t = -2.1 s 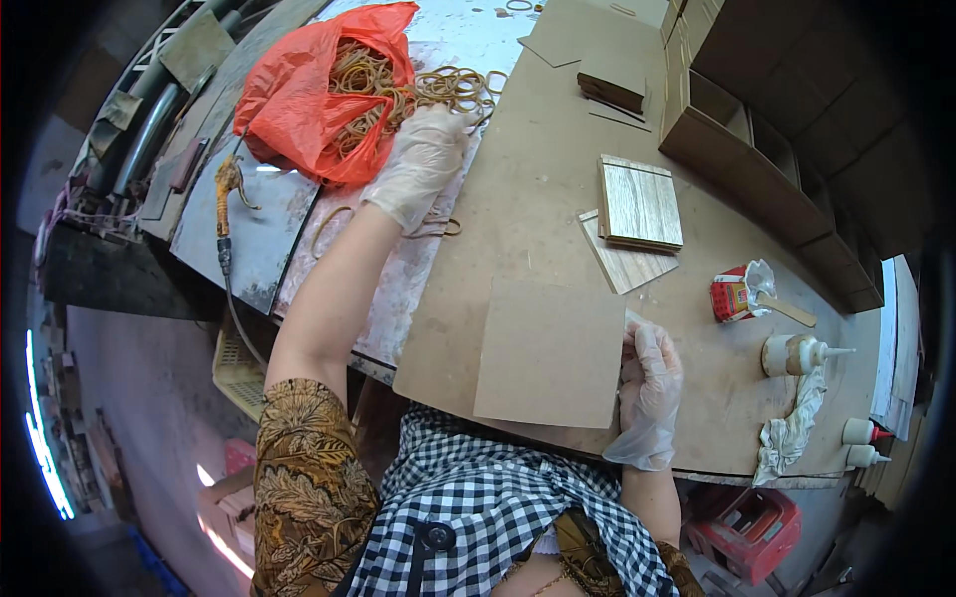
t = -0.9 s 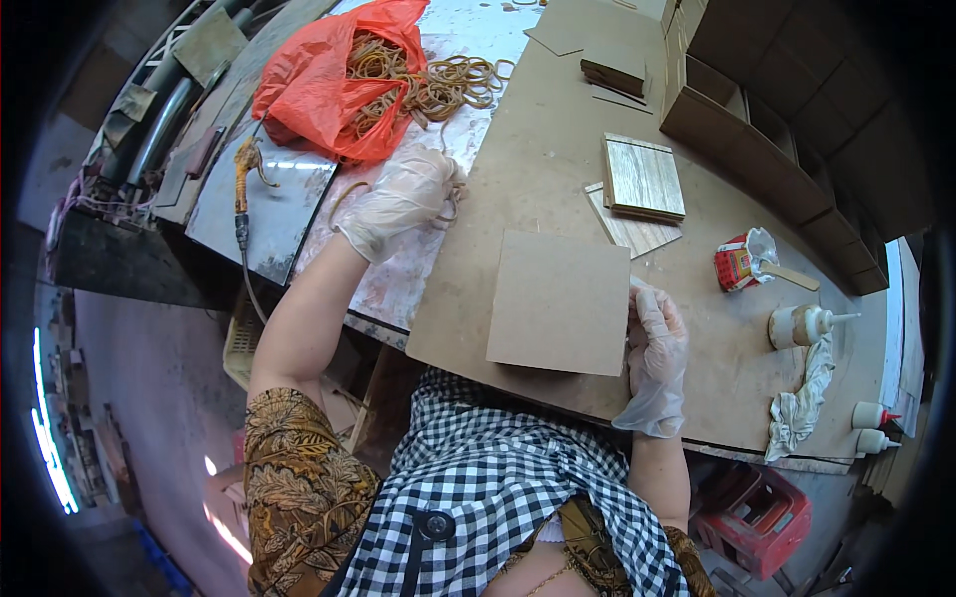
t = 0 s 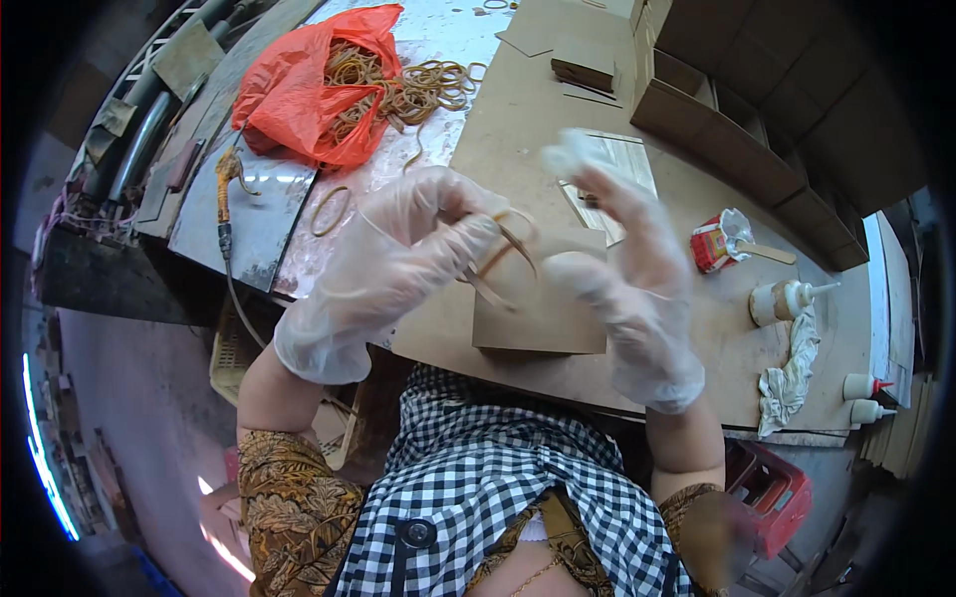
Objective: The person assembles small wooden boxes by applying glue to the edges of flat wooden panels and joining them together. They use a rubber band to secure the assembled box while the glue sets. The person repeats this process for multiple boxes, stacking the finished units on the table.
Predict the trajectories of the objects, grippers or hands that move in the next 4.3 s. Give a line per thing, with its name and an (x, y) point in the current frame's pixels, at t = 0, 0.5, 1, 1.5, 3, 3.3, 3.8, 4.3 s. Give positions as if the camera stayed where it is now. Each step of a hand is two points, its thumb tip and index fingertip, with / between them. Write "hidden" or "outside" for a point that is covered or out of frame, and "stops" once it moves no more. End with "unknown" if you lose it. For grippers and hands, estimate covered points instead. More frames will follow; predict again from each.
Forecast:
small wooden box: (541, 293) (541, 293) (541, 293) (541, 293) (538, 309) (535, 310) (539, 316) (542, 344)
tan rubber band loop: (505, 257) (548, 252) (498, 218) (522, 229) (537, 261) (536, 259) (541, 271) (545, 320)
left hand: (502, 223)/(501, 223) (520, 260)/(515, 179) (412, 140)/(385, 48) (443, 228)/(448, 167) (487, 249)/(495, 228) (509, 244)/(508, 235) (503, 248)/(503, 253) (494, 286)/(497, 266)
right hand: (562, 238)/(584, 188) (572, 242)/(577, 216) (577, 240)/(578, 215) (608, 230)/(606, 214) (581, 256)/(584, 235) (580, 257)/(580, 249) (593, 266)/(589, 259) (594, 302)/(583, 258)

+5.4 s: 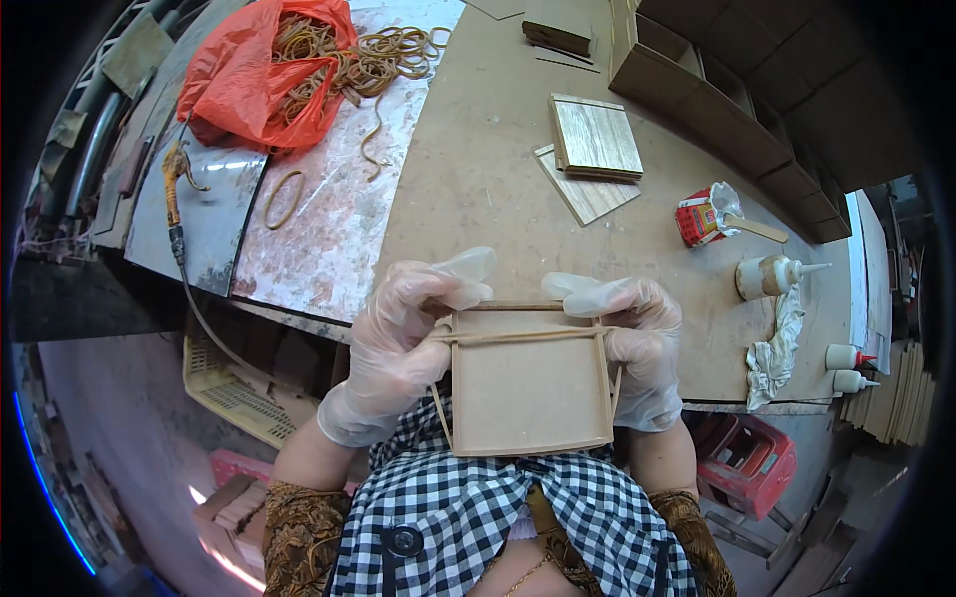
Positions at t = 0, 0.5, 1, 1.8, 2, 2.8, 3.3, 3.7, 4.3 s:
small wooden box: (530, 379) (531, 394) (536, 393) (545, 381) (552, 373) (548, 279) (545, 284) stops
tan rubber band loop: (526, 337) (527, 323) (534, 315) hidden hidden hidden hidden hidden hidden
left hand: (456, 337)/(457, 287) (446, 332)/(453, 273) (474, 330)/(482, 265) (463, 288)/(494, 278) (472, 311)/(499, 273) (415, 214)/(435, 159) (489, 247)/(483, 176) (498, 264)/(495, 171) (458, 225)/(496, 193)
right hand: (597, 350)/(600, 308) (603, 339)/(602, 312) (617, 323)/(602, 274) (671, 296)/(639, 248) (635, 325)/(608, 260) (672, 233)/(638, 182) (671, 238)/(612, 185) (643, 234)/(608, 180) (605, 239)/(609, 184)

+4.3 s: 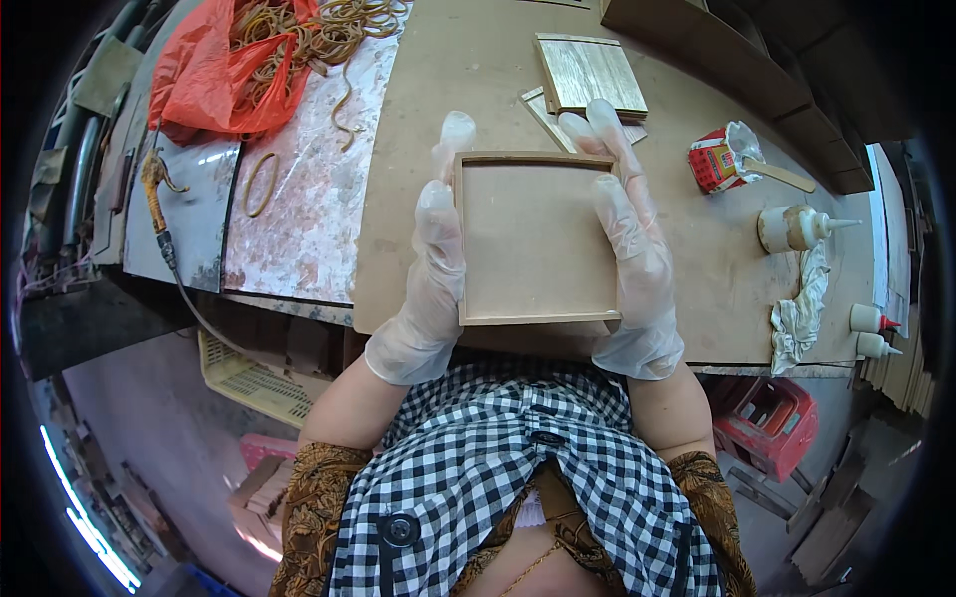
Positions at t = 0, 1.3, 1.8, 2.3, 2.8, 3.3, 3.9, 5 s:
small wooden box: (538, 242) (537, 246) (544, 242) (542, 243) (539, 240) (536, 232) (528, 239) (518, 261)
tan rubber band loop: hidden hidden hidden hidden hidden hidden (533, 320) (515, 167)
left hand: (426, 189)/(478, 146) (491, 199)/(486, 116) (477, 186)/(482, 111) (509, 164)/(485, 93) (469, 160)/(475, 94) (448, 195)/(469, 150) (425, 193)/(456, 154) (427, 213)/(485, 185)
right hand: (606, 190)/(608, 125) (598, 204)/(601, 135) (622, 212)/(610, 113) (571, 251)/(589, 102) (613, 204)/(603, 102) (632, 207)/(587, 169) (635, 204)/(581, 180) (607, 221)/(567, 219)

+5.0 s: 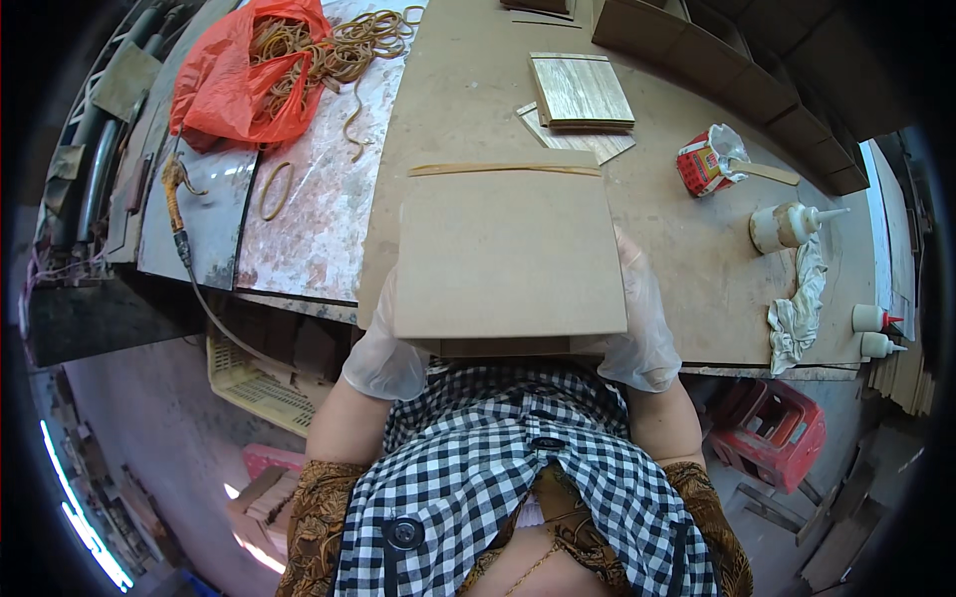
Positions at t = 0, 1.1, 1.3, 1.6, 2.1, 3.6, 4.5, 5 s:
small wooden box: (509, 257) (509, 217) (509, 217) (503, 218) (504, 219) (490, 217) (497, 208) (491, 214)
left hand: (423, 206)/(478, 188) (388, 249)/(386, 206) (393, 241)/(387, 199) (433, 254)/(404, 191) (466, 266)/(427, 187) (512, 297)/(502, 276) (515, 302)/(519, 291) (514, 299)/(521, 294)
right hand: (592, 219)/(557, 221) (644, 237)/(626, 219) (626, 225)/(616, 200) (592, 236)/(581, 194) (602, 228)/(578, 186) (616, 205)/(585, 181) (553, 178)/(547, 142) (549, 195)/(563, 144)

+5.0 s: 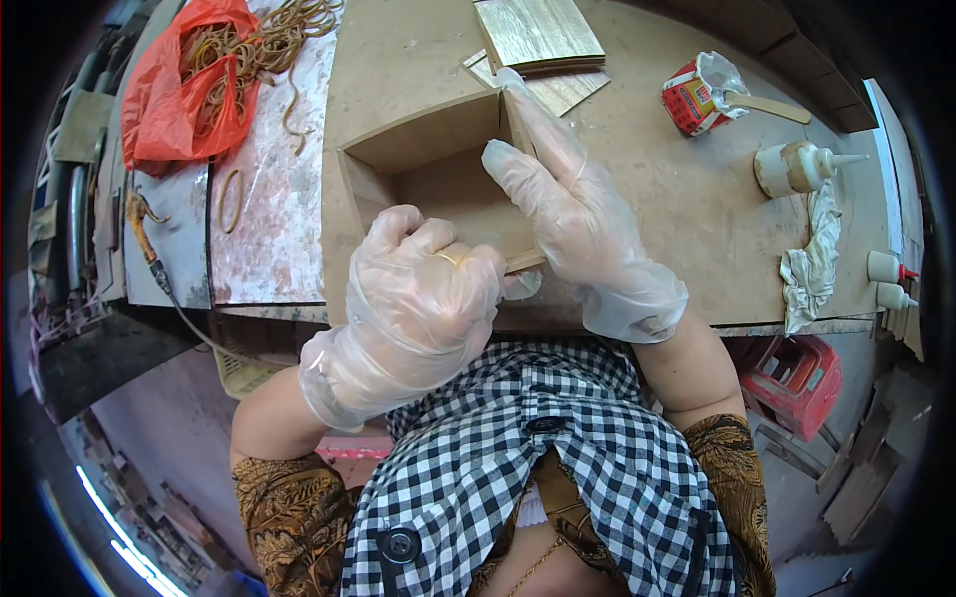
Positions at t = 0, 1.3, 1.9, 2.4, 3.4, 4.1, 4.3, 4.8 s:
small wooden box: (439, 188) (444, 199) (452, 209) (459, 213) (468, 214) (475, 210) stops
left hand: (480, 281)/(483, 278) (416, 383)/(330, 132) (402, 346)/(337, 133) (429, 339)/(358, 131) (423, 350)/(378, 129) (421, 347)/(367, 150) (424, 350)/(361, 142) (412, 345)/(372, 158)
right hand: (499, 159)/(516, 92) (549, 320)/(513, 80) (526, 309)/(501, 92) (538, 295)/(511, 98) (555, 317)/(527, 110) (566, 320)/(531, 103) (548, 329)/(536, 85) (547, 329)/(536, 107)

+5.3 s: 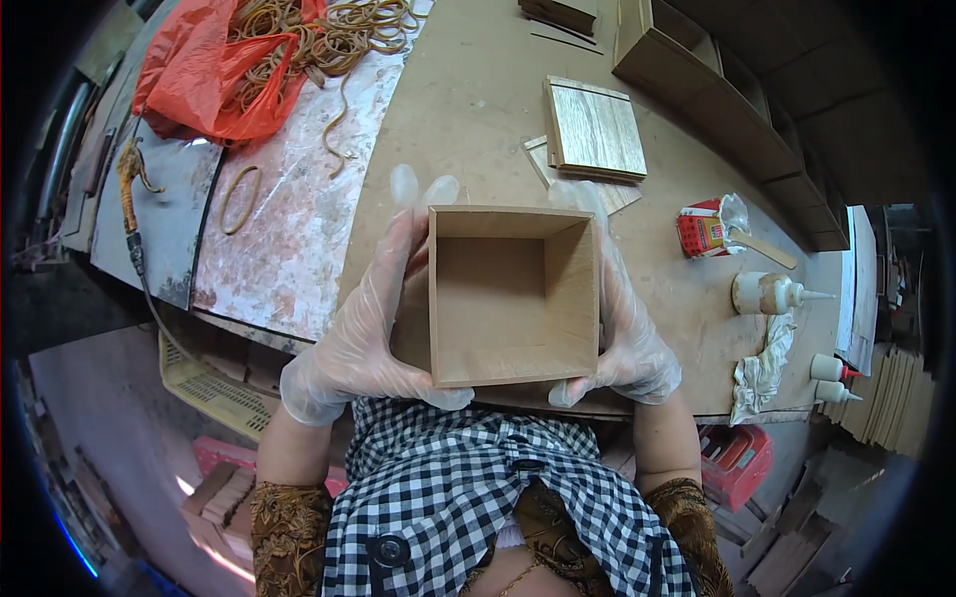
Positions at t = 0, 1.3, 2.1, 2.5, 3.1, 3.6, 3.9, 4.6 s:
left hand: (451, 416)/(412, 203) (421, 433)/(413, 188) (445, 271)/(440, 197) (437, 265)/(435, 193) (454, 266)/(448, 182) (431, 332)/(428, 204) (445, 458)/(422, 218) unknown

